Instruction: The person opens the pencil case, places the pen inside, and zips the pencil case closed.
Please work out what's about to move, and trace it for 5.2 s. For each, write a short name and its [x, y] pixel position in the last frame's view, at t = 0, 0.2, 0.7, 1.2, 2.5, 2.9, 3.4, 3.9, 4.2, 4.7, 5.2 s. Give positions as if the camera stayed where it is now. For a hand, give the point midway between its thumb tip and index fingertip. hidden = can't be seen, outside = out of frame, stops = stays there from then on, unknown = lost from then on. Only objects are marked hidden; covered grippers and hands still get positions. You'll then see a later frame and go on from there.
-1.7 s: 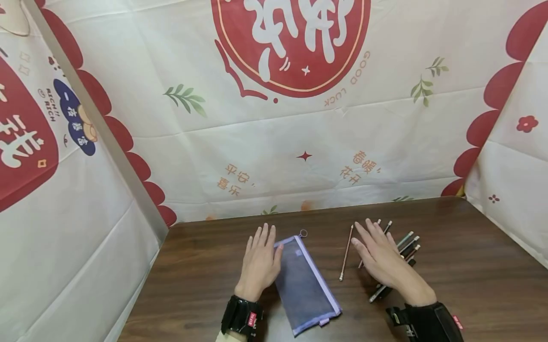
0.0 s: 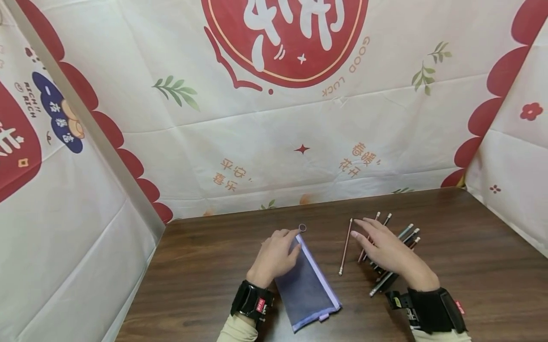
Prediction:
purple mesh pencil case: [304, 282] [304, 282] [304, 282] [303, 282] [297, 282] [295, 282] [290, 279] [290, 273] [293, 267] [294, 259] [289, 259]
left hand: [309, 238] [311, 239] [317, 247] [320, 255] [311, 260] [307, 257] [301, 253] [297, 245] [296, 240] [293, 236] [286, 239]
right hand: [362, 226] [362, 228] [363, 230] [361, 233] [360, 236] stops

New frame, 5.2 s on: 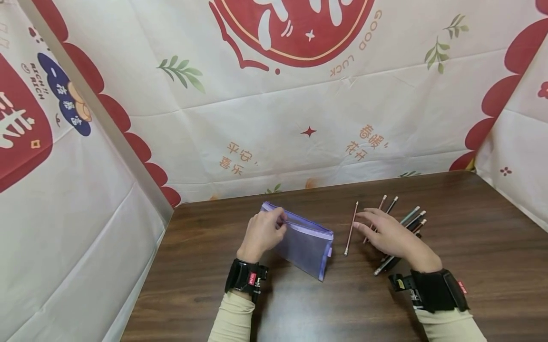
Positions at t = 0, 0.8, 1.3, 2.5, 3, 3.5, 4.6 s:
purple mesh pencil case: [296, 241] [290, 243] [294, 237] [292, 230] stops
left hand: [293, 223] [285, 228] [287, 227] [292, 233] stops
right hand: [365, 219] [362, 221] [346, 225] [330, 241] [357, 222] [367, 220] [365, 223]

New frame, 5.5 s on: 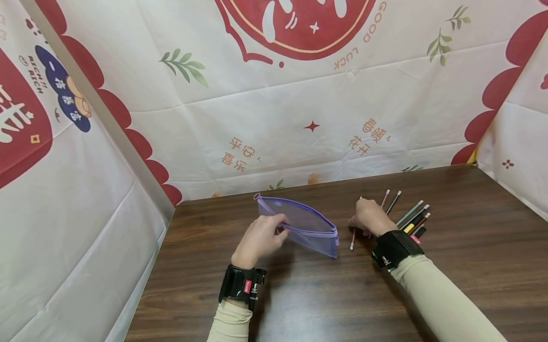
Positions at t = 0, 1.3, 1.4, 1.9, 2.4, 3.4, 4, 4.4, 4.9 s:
red pencil: [355, 225] [354, 214] [354, 211] [348, 206] [344, 202] [343, 195] [333, 186] [327, 185] [322, 183]
right hand: [363, 223] [361, 215] [360, 212] [354, 207] [351, 204] [351, 198] [343, 190] [339, 189] [335, 188]

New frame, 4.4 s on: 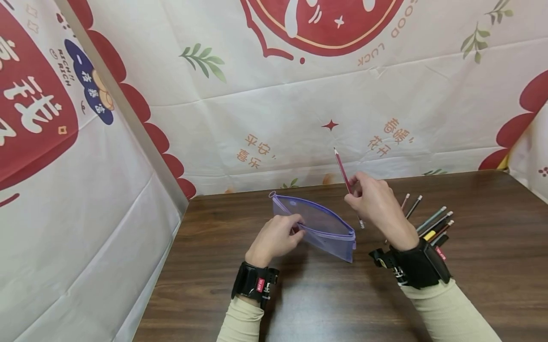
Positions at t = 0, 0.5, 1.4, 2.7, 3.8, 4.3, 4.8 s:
red pencil: [349, 188] [345, 187] [340, 185] [323, 198] [317, 208] stops
right hand: [357, 191] [354, 190] [350, 191] [332, 203] [326, 211] [327, 215] [329, 217]

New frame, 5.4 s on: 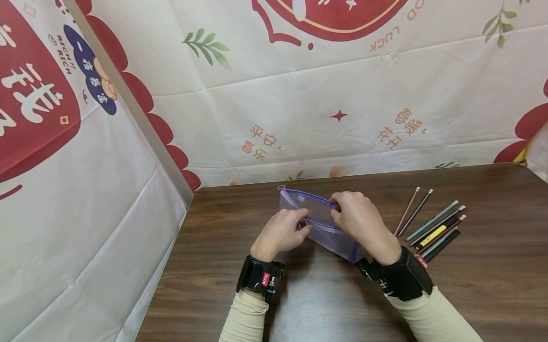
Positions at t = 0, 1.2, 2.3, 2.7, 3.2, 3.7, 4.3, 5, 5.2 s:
black pencil with white eraser: [415, 212] [415, 212] [415, 212] [415, 212] [429, 217] [430, 214] [426, 214] [418, 211] [417, 210]
left hand: [320, 226] [317, 228] [316, 229] [314, 230] stops
right hand: [340, 208] [396, 201] [422, 210] [427, 215] [425, 217] [424, 218] [416, 219] [412, 217] [413, 215]

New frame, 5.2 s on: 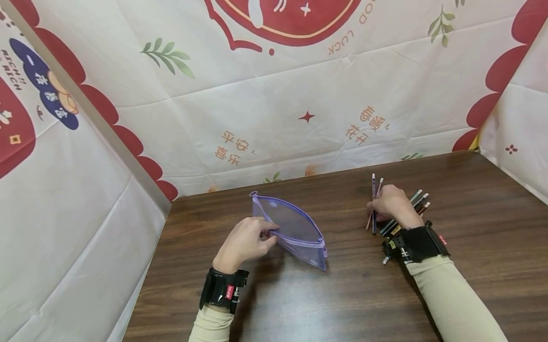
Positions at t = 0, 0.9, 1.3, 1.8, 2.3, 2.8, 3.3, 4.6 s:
black pencil with white eraser: [374, 204] [371, 201] [369, 198] [367, 194] [364, 189] [362, 189] [361, 187] [359, 184]
right hand: [382, 207] [379, 204] [377, 201] [374, 198] [373, 193] [371, 192] stops

